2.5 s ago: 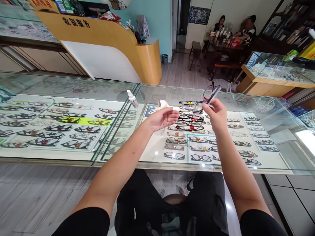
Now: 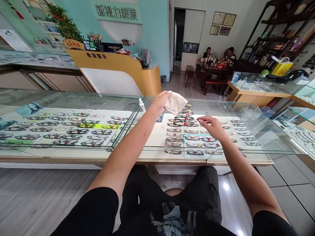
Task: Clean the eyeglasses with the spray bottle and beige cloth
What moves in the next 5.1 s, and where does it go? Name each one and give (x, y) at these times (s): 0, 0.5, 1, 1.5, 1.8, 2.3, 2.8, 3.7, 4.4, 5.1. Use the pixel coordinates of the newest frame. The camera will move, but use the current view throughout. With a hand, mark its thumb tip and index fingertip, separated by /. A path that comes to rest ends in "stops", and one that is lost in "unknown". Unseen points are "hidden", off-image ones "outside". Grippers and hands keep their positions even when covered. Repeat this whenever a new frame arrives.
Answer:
beige cleaning cloth: (175, 103) (202, 121) (221, 119) (229, 116) (228, 116) (229, 120) (218, 131) stops
glass display case door: hidden hidden hidden hidden hidden hidden (177, 155) (177, 155) (169, 162) (168, 167)
left hand: (173, 94)/(170, 96) (200, 116)/(198, 115) (209, 127)/(211, 119) (224, 115)/(223, 116) (219, 106)/(223, 105) (216, 123)/(219, 125) (205, 171)/(203, 169) (154, 159)/(156, 160) (139, 156)/(140, 147) (135, 163)/(135, 147)
right hand: (199, 120)/(197, 121) (213, 117)/(216, 125) (233, 102)/(234, 111) (235, 103)/(234, 112) (236, 104)/(234, 110) (236, 122)/(234, 125) (221, 143)/(222, 145) (206, 153)/(205, 150) (197, 163)/(196, 163) (189, 102)/(190, 103)

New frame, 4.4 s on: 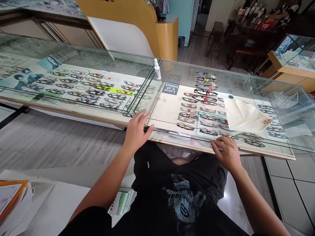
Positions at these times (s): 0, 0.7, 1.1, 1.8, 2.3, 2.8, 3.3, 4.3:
dark purple-gray eyeglasses: (206, 74) (206, 74) (203, 73) (170, 101) (165, 134) (164, 101) (166, 94) (163, 92)
glass display case door: (181, 136) (180, 141) (176, 146) (176, 157) (169, 158) stops
left hand: (152, 125)/(153, 116) (148, 131)/(148, 116) (144, 139)/(145, 120) (143, 146)/(145, 128) (143, 139)/(142, 122) (141, 103)/(135, 94) (140, 103)/(134, 94) (141, 101)/(135, 93)
right hand: (212, 143)/(210, 143) (215, 71)/(216, 72) (205, 72)/(208, 74) (180, 103)/(178, 106) (169, 134)/(169, 135) (167, 102)/(167, 103) (169, 94)/(168, 96) unknown

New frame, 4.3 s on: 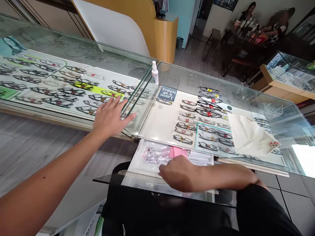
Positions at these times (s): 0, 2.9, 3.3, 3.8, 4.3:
black eyeglasses with yellow tag: (209, 90) hidden (160, 106) stops

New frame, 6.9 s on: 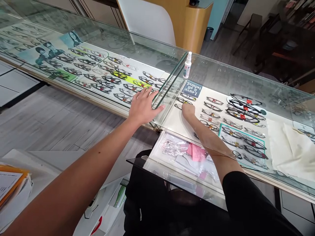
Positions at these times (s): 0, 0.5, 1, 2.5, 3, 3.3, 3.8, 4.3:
black eyeglasses with red tag: (246, 100) (246, 100) (246, 100) (180, 128) (179, 119) (178, 114) (180, 115) (180, 115)

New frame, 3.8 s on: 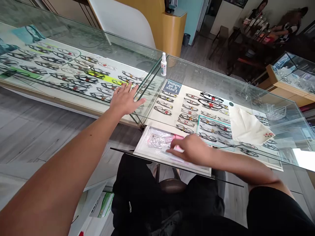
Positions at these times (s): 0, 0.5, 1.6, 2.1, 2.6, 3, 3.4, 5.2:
black eyeglasses with red tag: (212, 98) (210, 97) (161, 125) (158, 116) stops
black eyeglasses with red tag: (210, 105) (210, 105) (210, 105) (210, 105) (210, 105) (210, 105) (208, 103) (157, 123)
right hand: (169, 147)/(174, 145) (213, 96)/(214, 97) (166, 126)/(167, 127) (164, 119)/(163, 119) (155, 141)/(158, 141) (199, 107)/(200, 104) (213, 102)/(213, 102) (153, 134)/(159, 133)

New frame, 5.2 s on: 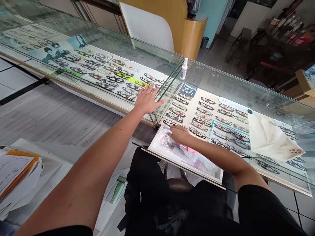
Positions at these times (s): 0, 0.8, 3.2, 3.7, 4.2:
glass display case door: (184, 167) (187, 158) (196, 137) (194, 136) (202, 137)
right hand: (167, 133)/(172, 133) (214, 175)/(227, 157) (216, 141)/(224, 134) (217, 144)/(225, 134) (220, 143)/(232, 132)

